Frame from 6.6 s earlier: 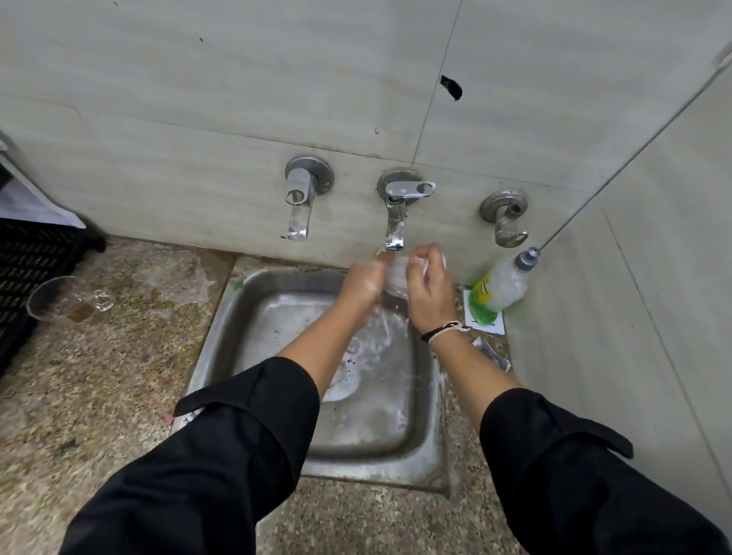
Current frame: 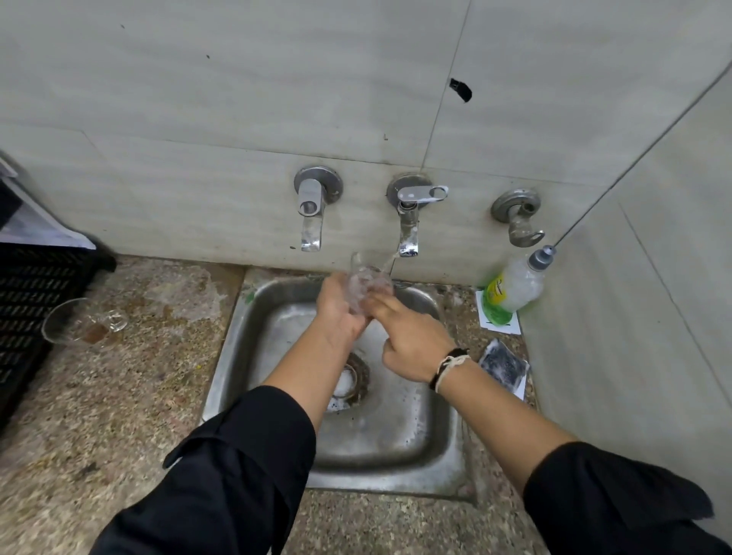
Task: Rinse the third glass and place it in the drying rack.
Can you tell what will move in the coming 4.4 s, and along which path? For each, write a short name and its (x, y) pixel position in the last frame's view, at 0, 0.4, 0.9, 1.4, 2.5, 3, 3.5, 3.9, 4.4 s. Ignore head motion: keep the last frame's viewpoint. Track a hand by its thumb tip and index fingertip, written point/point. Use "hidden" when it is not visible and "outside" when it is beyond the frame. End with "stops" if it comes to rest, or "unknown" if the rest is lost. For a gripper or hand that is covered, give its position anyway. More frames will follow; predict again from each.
clear glass cup with handle: (367, 286) (373, 271) (380, 274) (378, 266) (391, 265) (391, 269) (394, 262) (381, 263) (384, 270)
left hand: (360, 275)/(369, 273) (359, 262)/(370, 264) (360, 266)/(373, 265) (361, 262)/(378, 263) (372, 253)/(388, 254) (368, 260)/(385, 263) (371, 252)/(387, 256) (365, 255)/(380, 258) (363, 267)/(372, 268)
right hand: (386, 342)/(362, 298) (378, 331)/(364, 296) (380, 326)/(369, 300) (370, 308)/(368, 300) (378, 300)/(378, 285) (375, 306)/(376, 299) (374, 298)/(373, 290) (373, 313)/(371, 305) (382, 315)/(376, 320)

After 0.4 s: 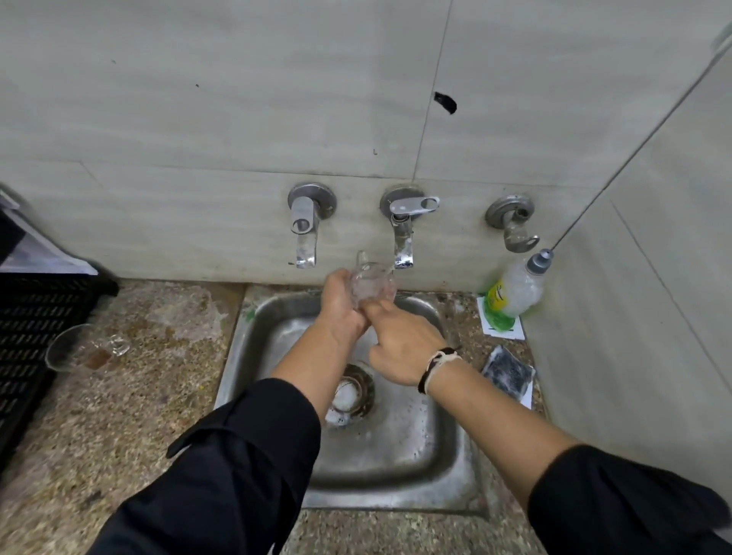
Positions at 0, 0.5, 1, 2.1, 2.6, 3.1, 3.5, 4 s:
clear glass cup with handle: (371, 284) (378, 286) (376, 278) (388, 276) (389, 281) (391, 274) (377, 275) (381, 282)
left hand: (356, 275)/(368, 276) (358, 279)/(371, 278) (359, 275)/(376, 275) (369, 265)/(385, 266) (365, 273)/(383, 275) (368, 265)/(383, 269) (362, 268)/(376, 271) (361, 280)/(370, 281)
right hand: (378, 344)/(363, 309) (380, 339)/(368, 313) (368, 321)/(367, 313) (377, 313)/(377, 297) (374, 319)/(375, 312) (372, 311)/(372, 303) (372, 327)/(370, 318) (381, 328)/(376, 333)

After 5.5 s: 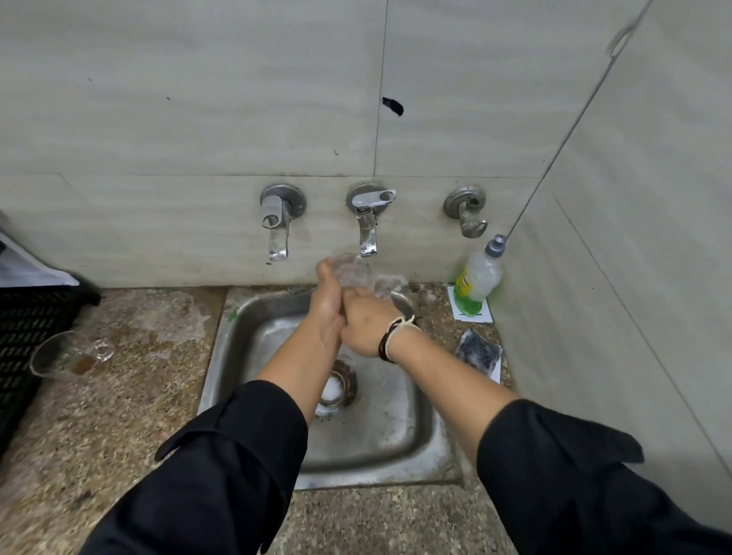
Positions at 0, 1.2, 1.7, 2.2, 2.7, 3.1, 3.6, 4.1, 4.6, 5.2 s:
clear glass cup with handle: (355, 275) (353, 276) (353, 280) (351, 290) (343, 289) (340, 286) (345, 292) (347, 299) stops
left hand: (335, 261)/(363, 277) (336, 269)/(355, 275) (339, 270)/(358, 271) (338, 262)/(356, 275) (347, 285)/(350, 287) (336, 284)/(333, 278) (319, 285)/(320, 283) (317, 292)/(323, 287) stops
right hand: (344, 319)/(346, 297) (355, 326)/(345, 292) (350, 326)/(342, 304) (380, 274)/(379, 263) (350, 265)/(365, 273) (349, 258)/(353, 281) (343, 268)/(347, 291) (343, 276)/(353, 296) (345, 280)/(353, 298) (348, 279)/(355, 296)

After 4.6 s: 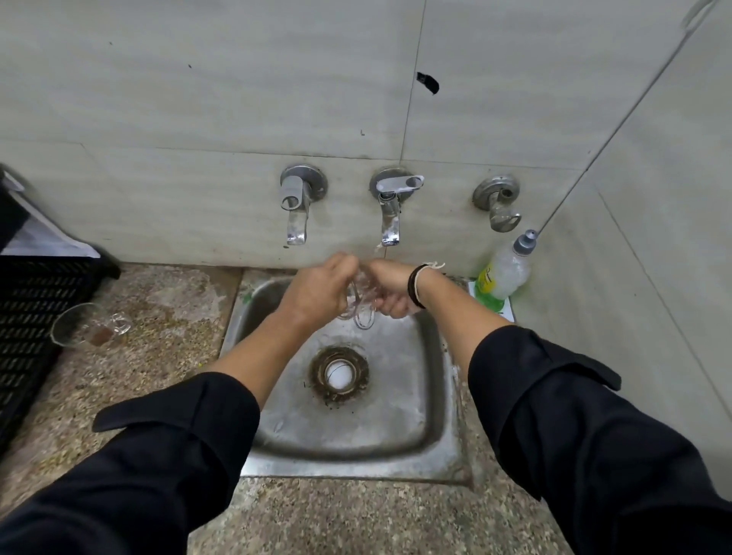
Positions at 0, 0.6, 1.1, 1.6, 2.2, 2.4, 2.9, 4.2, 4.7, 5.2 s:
clear glass cup with handle: (361, 294) (364, 290) (361, 267) (370, 279) (372, 267) (376, 287) (379, 289) (376, 291) (368, 273) (364, 279)
left hand: (335, 279)/(343, 274) (337, 277)/(342, 275) (363, 240)/(368, 254) (362, 254)/(379, 261) (351, 263)/(357, 272) (354, 260)/(359, 274) (356, 275)/(351, 280) (372, 256)/(366, 273) (361, 249)/(382, 258) (349, 255)/(362, 255)
right hand: (362, 269)/(370, 289) (366, 269)/(373, 287) (369, 256)/(378, 259) (363, 252)/(364, 269) (365, 252)/(384, 253) (364, 259)/(375, 275) (365, 275)/(400, 296) (378, 264)/(374, 273) (363, 255)/(371, 262) (357, 254)/(351, 266)

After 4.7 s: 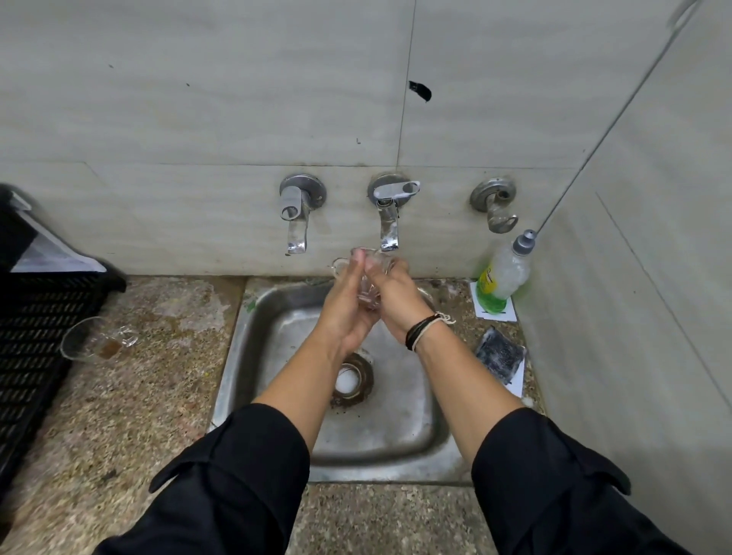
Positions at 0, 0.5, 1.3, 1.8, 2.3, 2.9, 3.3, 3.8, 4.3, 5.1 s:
clear glass cup with handle: (369, 278) (366, 284) (374, 286) (394, 286) (382, 286) (393, 318) (380, 301) (363, 278) (362, 268) (365, 279)
left hand: (361, 255)/(383, 263) (350, 261)/(363, 261) (352, 274)/(360, 292) (379, 259)/(369, 266) (362, 255)/(361, 273) (388, 286)/(376, 293) (344, 248)/(350, 268) (368, 239)/(368, 245) (353, 249)/(369, 260) (337, 260)/(348, 258)
right hand: (363, 261)/(372, 267) (357, 260)/(352, 272) (367, 283)/(382, 272) (405, 281)/(361, 296) (390, 258)/(379, 281) (378, 299)/(375, 309) (353, 253)/(358, 269) (355, 295)/(356, 278) (363, 250)/(368, 268) (356, 249)/(373, 271)

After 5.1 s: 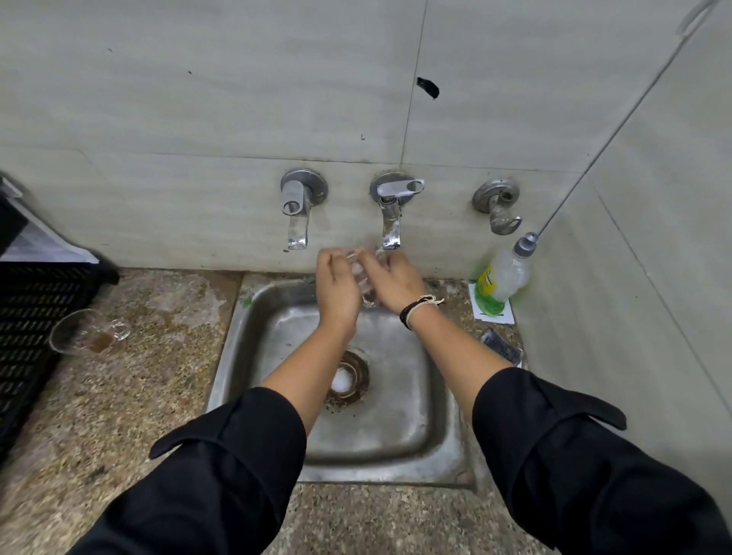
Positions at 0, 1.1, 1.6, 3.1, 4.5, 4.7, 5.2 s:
clear glass cup with handle: (365, 278) (372, 273) (371, 266) (371, 275) (356, 281) (355, 284) (380, 301)
left hand: (337, 257)/(348, 256) (373, 235)/(375, 252) (351, 262)/(356, 254) (343, 269)/(358, 278) (348, 288)/(356, 288) (343, 290)/(347, 294) (275, 263)/(288, 266)
right hand: (357, 247)/(372, 270) (362, 276)/(363, 287) (370, 253)/(359, 258) (407, 233)/(432, 201) (351, 273)/(370, 300) (351, 288)/(367, 301) (380, 298)/(406, 266)

